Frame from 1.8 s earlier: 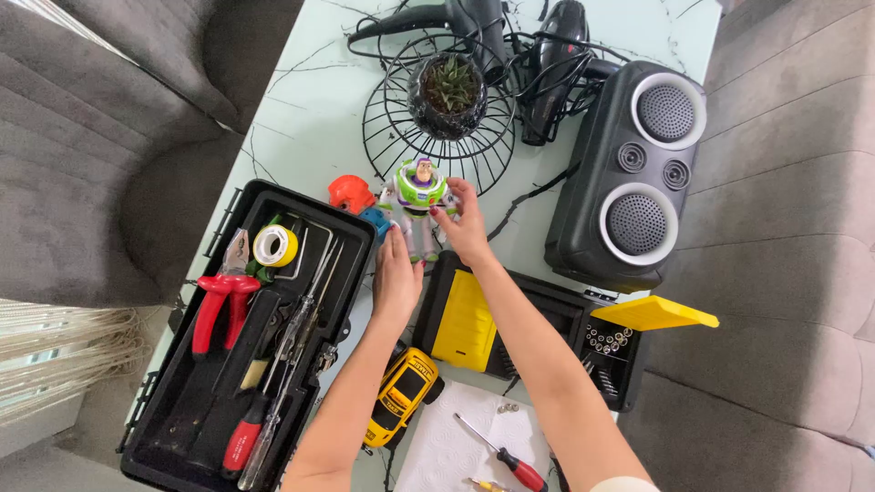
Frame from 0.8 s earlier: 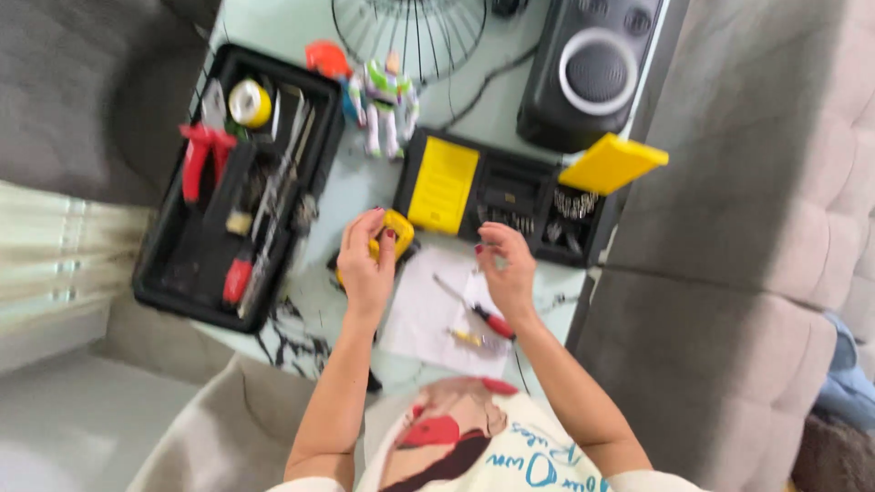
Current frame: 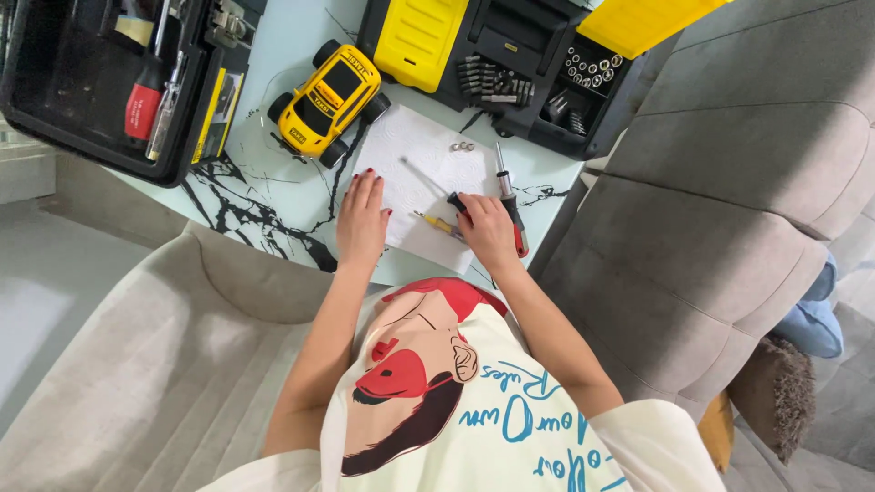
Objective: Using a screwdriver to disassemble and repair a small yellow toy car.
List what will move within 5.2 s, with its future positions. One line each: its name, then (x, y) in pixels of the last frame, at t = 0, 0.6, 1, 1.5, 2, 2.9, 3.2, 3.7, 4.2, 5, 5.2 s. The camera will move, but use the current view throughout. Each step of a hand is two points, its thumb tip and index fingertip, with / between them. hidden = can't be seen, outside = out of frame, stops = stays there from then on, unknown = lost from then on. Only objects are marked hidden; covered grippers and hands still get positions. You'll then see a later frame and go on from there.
yellow toy car: (328, 102) (328, 102) (328, 102) (328, 102) (328, 102) (339, 97) (326, 120) (389, 196) (403, 199) (417, 206) (424, 220)
bunch of screwdriver bits: (495, 82) (495, 82) (495, 82) (534, 83) (618, 100) (569, 106) stops
black toy car bumper: (288, 148) (288, 148) (288, 148) (288, 148) (288, 148) hidden hidden (409, 260) (417, 261) (418, 266) (419, 272)
left hand: (389, 211)/(381, 179) (452, 141)/(458, 133) (452, 137)/(459, 124) (496, 107)/(517, 71) (579, 128)/(605, 85) (349, 143)/(290, 89) (351, 162)/(283, 112) (343, 201)/(419, 186) (354, 201)/(428, 190) (367, 226)/(420, 194) (393, 229)/(421, 203)
right hand: (461, 215)/(461, 195) (472, 146)/(467, 125) (475, 147)/(477, 125) (517, 115)/(528, 71) (596, 127)/(614, 99) (449, 201)/(447, 186) (462, 193)/(461, 179) (438, 252)/(454, 170) (450, 255)/(463, 174) (478, 234)/(498, 151) (471, 254)/(485, 167)

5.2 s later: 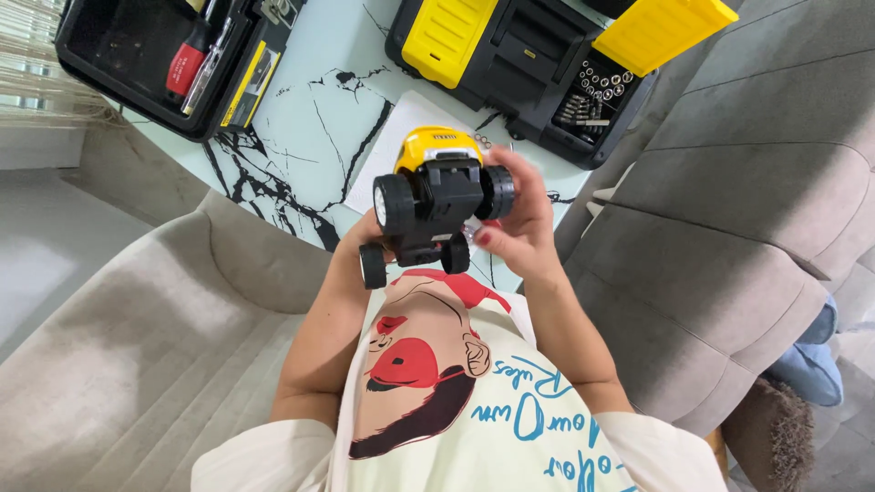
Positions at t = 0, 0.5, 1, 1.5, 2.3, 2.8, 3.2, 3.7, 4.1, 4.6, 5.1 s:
yellow toy car: (435, 195) (442, 185) (420, 184) (370, 172) (426, 212) (435, 209) (459, 184) (458, 131) (421, 152) (421, 186) (420, 168)
small yellow and clear screwdriver: (462, 224) (462, 224) (462, 224) (462, 224) (462, 224) (462, 224) (462, 224) (462, 224) (471, 221) (490, 248) (420, 251)
black toy car bumper: (418, 258) (427, 244) (425, 244) (401, 225) (378, 145) (388, 140) (414, 161) (442, 182) (399, 205) (402, 235) (411, 222)
left hand: (399, 211)/(429, 192) (392, 220)/(414, 180) (430, 218)/(413, 162) (388, 198)/(358, 143) (428, 220)/(439, 225) (430, 213)/(438, 216) (453, 219)/(438, 137) (449, 158)/(458, 106) (417, 167)/(433, 132) (418, 202)/(424, 158) (421, 189)/(421, 148)
right hand: (478, 234)/(502, 151) (467, 222)/(502, 172) (469, 209)/(496, 159) (472, 208)/(471, 190) (478, 283)/(469, 199) (487, 278)/(477, 201) (472, 223)/(478, 193) (477, 220)/(482, 200) (469, 234)/(478, 218) (484, 254)/(497, 244) (417, 267)/(426, 251)

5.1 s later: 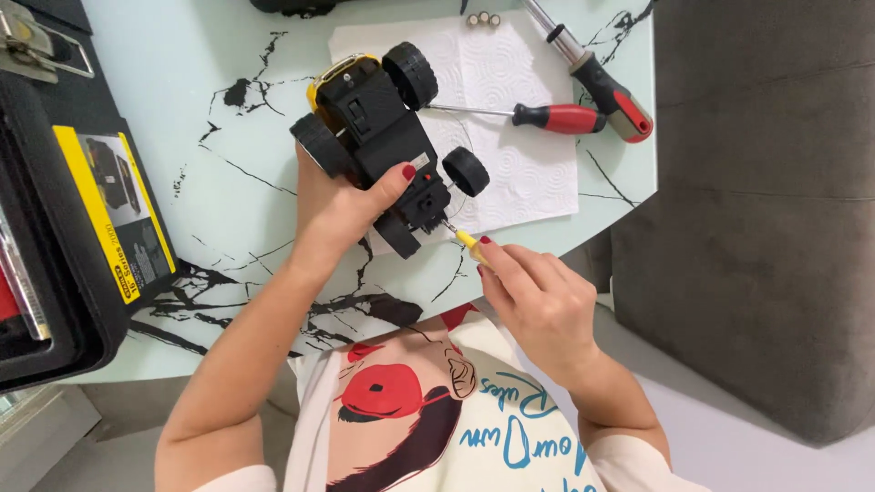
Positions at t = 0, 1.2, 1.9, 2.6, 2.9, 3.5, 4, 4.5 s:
yellow toy car: (387, 144) (384, 142) (386, 143) (395, 144) (404, 138) (402, 140) (396, 138) (393, 139)
small yellow and clear screwdriver: (473, 246) (460, 239) (459, 239) (454, 230) (456, 222) (487, 241) (453, 222) (461, 216)
black toy car bumper: (435, 221) (433, 222) (435, 224) (438, 224) (444, 219) (431, 227) (440, 215) (444, 205)
left hand: (410, 169)/(365, 117) (411, 172)/(355, 124) (412, 172)/(350, 126) (419, 172)/(351, 124) (409, 251)/(379, 206) (405, 244)/(465, 139) (419, 180)/(452, 133) (416, 178)/(443, 139)
right hand: (487, 268)/(487, 243) (479, 265)/(473, 236) (478, 265)/(473, 239) (494, 266)/(474, 232) (500, 257)/(484, 231) (460, 226)/(477, 209) (493, 237)/(488, 219) (491, 251)/(487, 233)

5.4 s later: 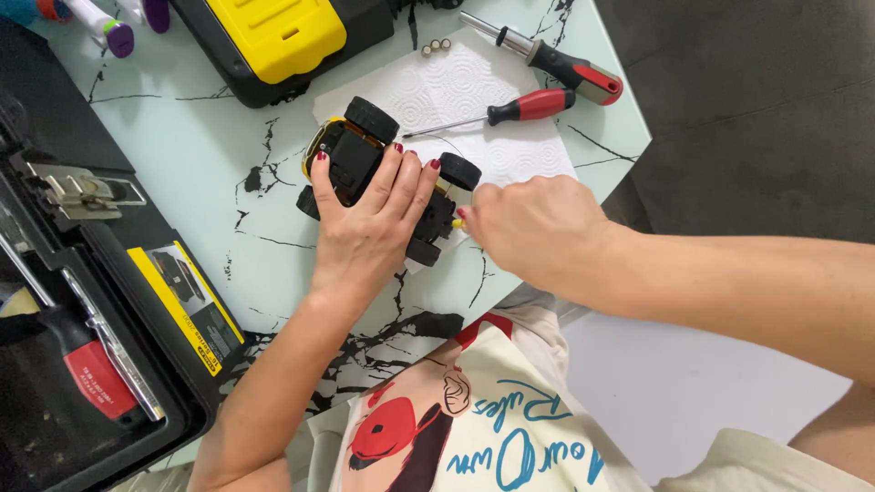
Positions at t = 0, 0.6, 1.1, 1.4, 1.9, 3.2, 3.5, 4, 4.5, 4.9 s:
small yellow and clear screwdriver: (459, 224) (461, 223) (463, 222) (461, 224) (460, 230) (480, 244) (487, 239) (488, 241) (491, 239) (476, 242)
right hand: (471, 219)/(508, 221) (456, 232)/(467, 181) (466, 263)/(468, 209) (487, 242)/(478, 211) (483, 255)/(502, 210) (506, 279)/(510, 240) (511, 268)/(513, 235) (512, 269)/(512, 237) (514, 265)/(514, 235) (514, 289)/(483, 242)

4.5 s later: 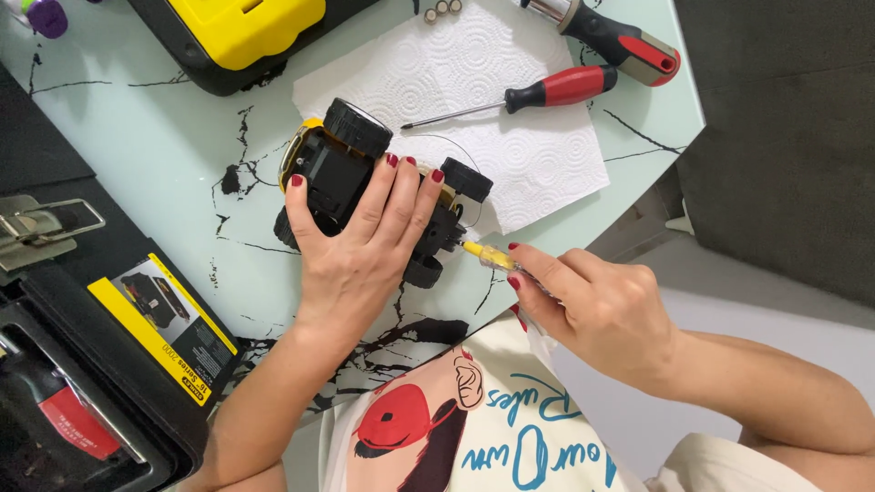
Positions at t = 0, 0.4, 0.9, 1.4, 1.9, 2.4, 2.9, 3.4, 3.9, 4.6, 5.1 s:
yellow toy car: (372, 191) (371, 187) (370, 193) (376, 203) (374, 211) (372, 210) (371, 218) (367, 217) (305, 197) (295, 193) (294, 193)
small yellow and clear screwdriver: (494, 257) (477, 261) (477, 254) (464, 246) (462, 277) (457, 270) (452, 265) (464, 264) (403, 215) (393, 202) (385, 206)
black toy car bumper: (454, 236) (453, 237) (456, 242) (455, 251) (450, 262) (445, 272) (436, 272) (439, 267) (381, 211) (367, 199) (366, 199)
left hand: (403, 220)/(424, 169) (404, 218)/(424, 170) (402, 224)/(422, 171) (400, 227)/(422, 177) (397, 231)/(416, 180) (396, 233)/(417, 182) (397, 238)/(414, 190) (402, 230)/(412, 190) (339, 200)/(333, 154) (336, 197)/(329, 150) (337, 195)/(328, 148)
right hand: (519, 284)/(518, 253) (518, 310)/(485, 261) (512, 293)/(523, 248) (495, 260)/(519, 188) (495, 294)/(466, 264) (511, 290)/(474, 269) (514, 290)/(482, 271) (493, 294)/(483, 247) (445, 237)/(420, 222) (443, 235)/(413, 201) (433, 239)/(376, 187)

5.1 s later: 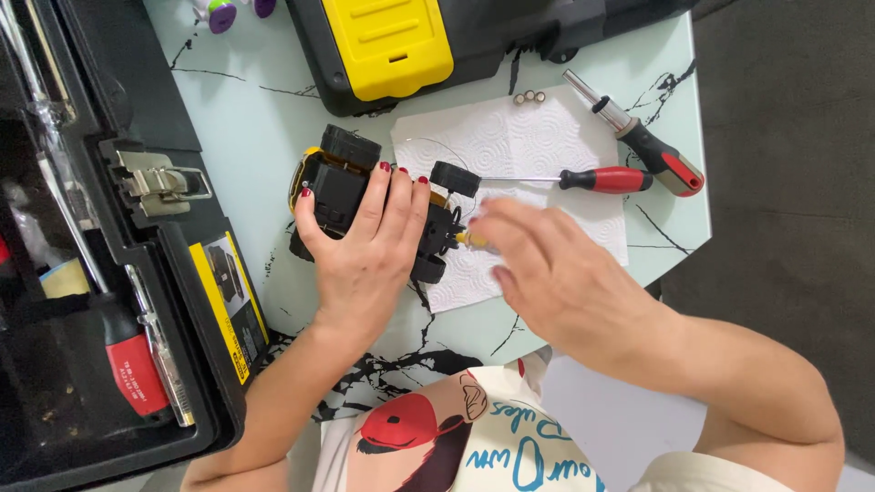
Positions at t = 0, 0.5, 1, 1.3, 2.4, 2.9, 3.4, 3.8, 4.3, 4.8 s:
small yellow and clear screwdriver: (473, 238) (491, 243) (497, 247) (492, 250) (444, 257) (546, 215) (523, 256) (555, 258) (599, 261) (440, 275)
black toy car bumper: (453, 228) (457, 230) (460, 233) (459, 235) (459, 228) (480, 242) (480, 242) (532, 239) (564, 230) (564, 230)
left hand: (405, 219)/(413, 180) (401, 222)/(413, 179) (402, 221)/(412, 180) (401, 222)/(413, 180) (401, 222)/(413, 179) (401, 223)/(413, 178) (400, 222)/(412, 179) (397, 222)/(406, 181) (392, 220)/(407, 168) (377, 258)/(264, 203)
right hand: (497, 274)/(479, 222) (519, 262)/(508, 215) (521, 265)/(527, 216) (509, 273)/(513, 240) (452, 254)/(457, 234) (538, 220)/(549, 211) (506, 257)/(514, 225) (532, 259)/(561, 220) (558, 258)/(596, 222) (437, 289)/(431, 250)

